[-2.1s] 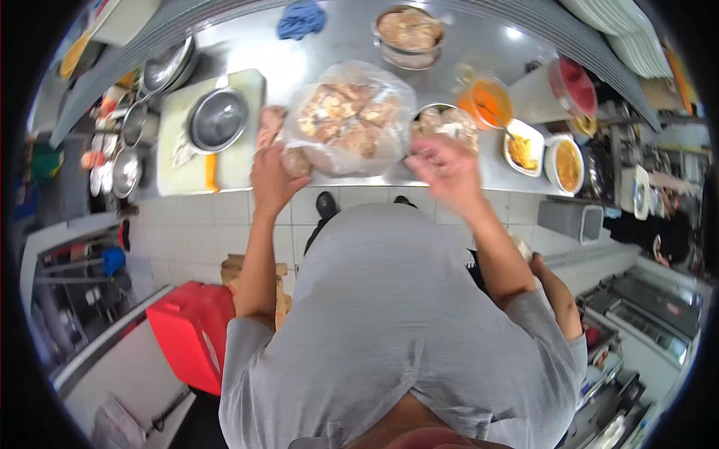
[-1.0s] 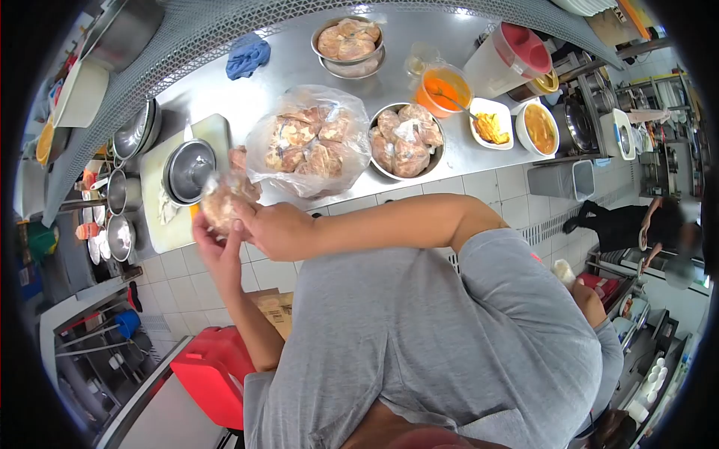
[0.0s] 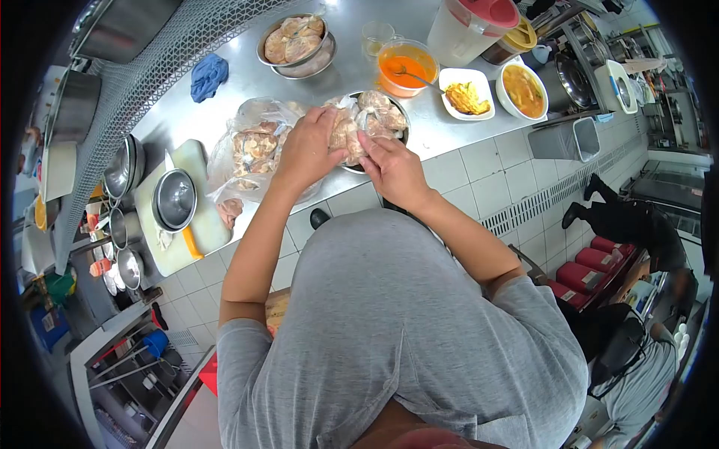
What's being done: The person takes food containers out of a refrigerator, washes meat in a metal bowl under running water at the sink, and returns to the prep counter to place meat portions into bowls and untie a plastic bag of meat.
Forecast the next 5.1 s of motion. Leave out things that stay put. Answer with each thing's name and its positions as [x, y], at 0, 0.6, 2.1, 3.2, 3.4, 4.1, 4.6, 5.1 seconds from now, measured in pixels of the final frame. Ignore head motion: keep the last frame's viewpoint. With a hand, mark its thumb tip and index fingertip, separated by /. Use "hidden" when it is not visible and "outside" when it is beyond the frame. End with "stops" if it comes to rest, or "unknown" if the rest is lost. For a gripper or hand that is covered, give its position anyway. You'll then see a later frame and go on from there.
large clear plastic bag of meat: [256, 148] [256, 148] [266, 171] [267, 157] [268, 156] [264, 144] stops
plastic-wrapped meat portion: [348, 132] [352, 131] [330, 133] [330, 133] [330, 133] [330, 133] [340, 125] [339, 134]
small plastic-wrapped meat portion: hidden hidden [258, 154] [388, 144] [386, 145] [371, 136] [374, 138] [377, 140]
left hand: [343, 153]/[333, 109] [347, 153]/[340, 112] [265, 229]/[265, 228] [254, 212]/[253, 212] [253, 209]/[251, 209] [323, 163]/[311, 113] [340, 155]/[329, 113] [324, 162]/[312, 120]
right hand: [365, 159]/[363, 132] [364, 162]/[365, 139] [254, 170]/[252, 150] [388, 149]/[400, 117] [382, 139]/[403, 128] [358, 135]/[372, 88] [354, 135]/[364, 93] [376, 166]/[388, 112]

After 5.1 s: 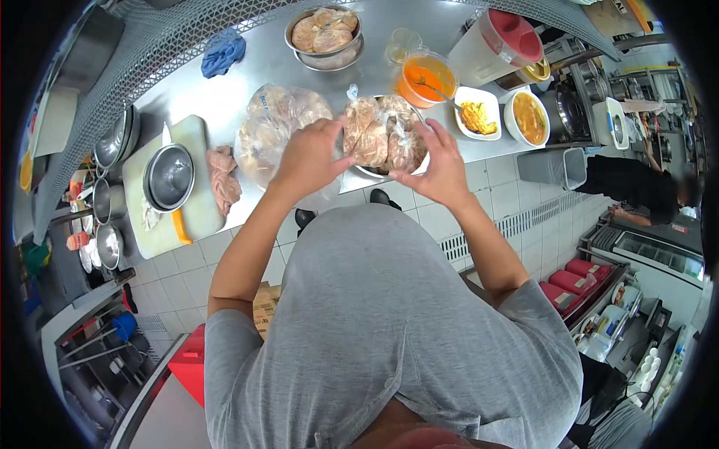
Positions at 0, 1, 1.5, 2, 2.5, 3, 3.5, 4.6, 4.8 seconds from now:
large clear plastic bag of meat: [279, 132] [279, 140] [280, 149] [276, 149] [271, 156] stops
left hand: [348, 160]/[343, 115] [225, 195]/[225, 192] [249, 195]/[248, 191] [199, 171]/[203, 166] [219, 158]/[214, 142] [298, 146]/[296, 126] [295, 146]/[292, 135] [286, 140]/[288, 139] [286, 139]/[290, 143]
right hand: [398, 171]/[418, 122] [281, 188]/[274, 147] [297, 127]/[297, 121] [289, 98]/[300, 104] [287, 150]/[288, 138] [297, 133]/[297, 138] [305, 132]/[304, 135] [298, 129]/[298, 122] [296, 144]/[289, 135]

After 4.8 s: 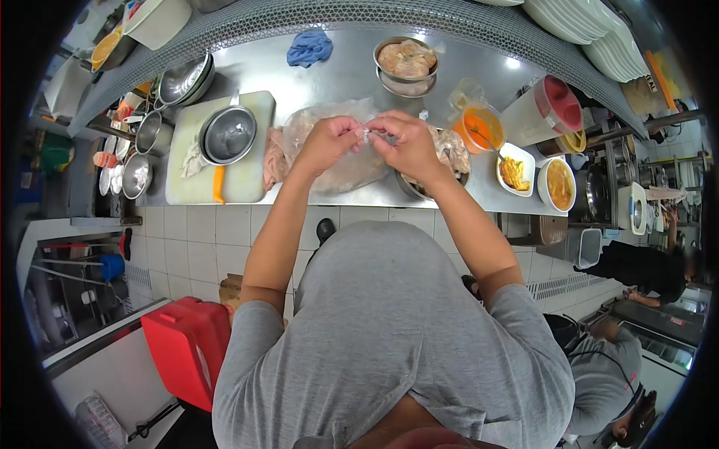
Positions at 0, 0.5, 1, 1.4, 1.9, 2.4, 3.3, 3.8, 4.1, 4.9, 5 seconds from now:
left hand: [363, 132]/[364, 138] [358, 135]/[359, 139] [360, 138]/[359, 134] [361, 136]/[359, 127] [361, 139]/[357, 132] [355, 136]/[353, 127] [346, 156]/[349, 142] [357, 150]/[354, 142] stops
right hand: [374, 137]/[372, 127] [373, 138]/[372, 133] [375, 141]/[375, 135] [371, 134]/[371, 129] [367, 135]/[365, 132] [364, 126]/[363, 126] [361, 158]/[366, 143] [366, 147]/[368, 140] stops

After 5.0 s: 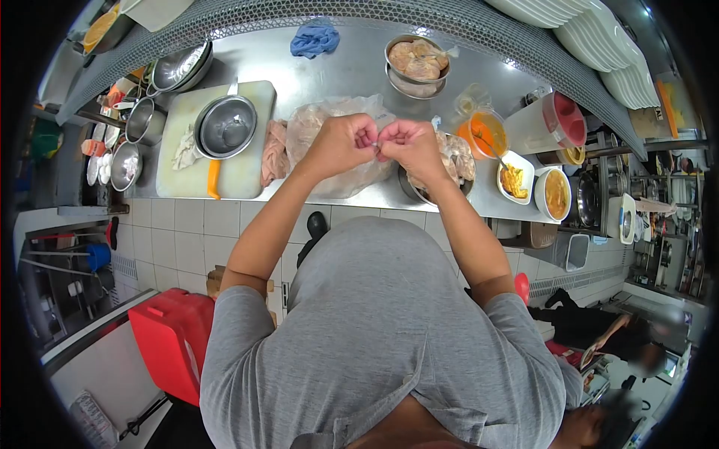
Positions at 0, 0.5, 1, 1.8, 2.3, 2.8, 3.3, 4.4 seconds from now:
left hand: [372, 150]/[369, 142] [369, 151]/[367, 144] [370, 150]/[369, 142] [351, 134]/[350, 126] [361, 136]/[362, 128] [366, 137]/[367, 127] stops
right hand: [380, 147]/[379, 142] [379, 151]/[378, 145] [377, 142]/[379, 140] [362, 131]/[363, 127] [368, 135]/[372, 130] [376, 134]/[377, 129] stops

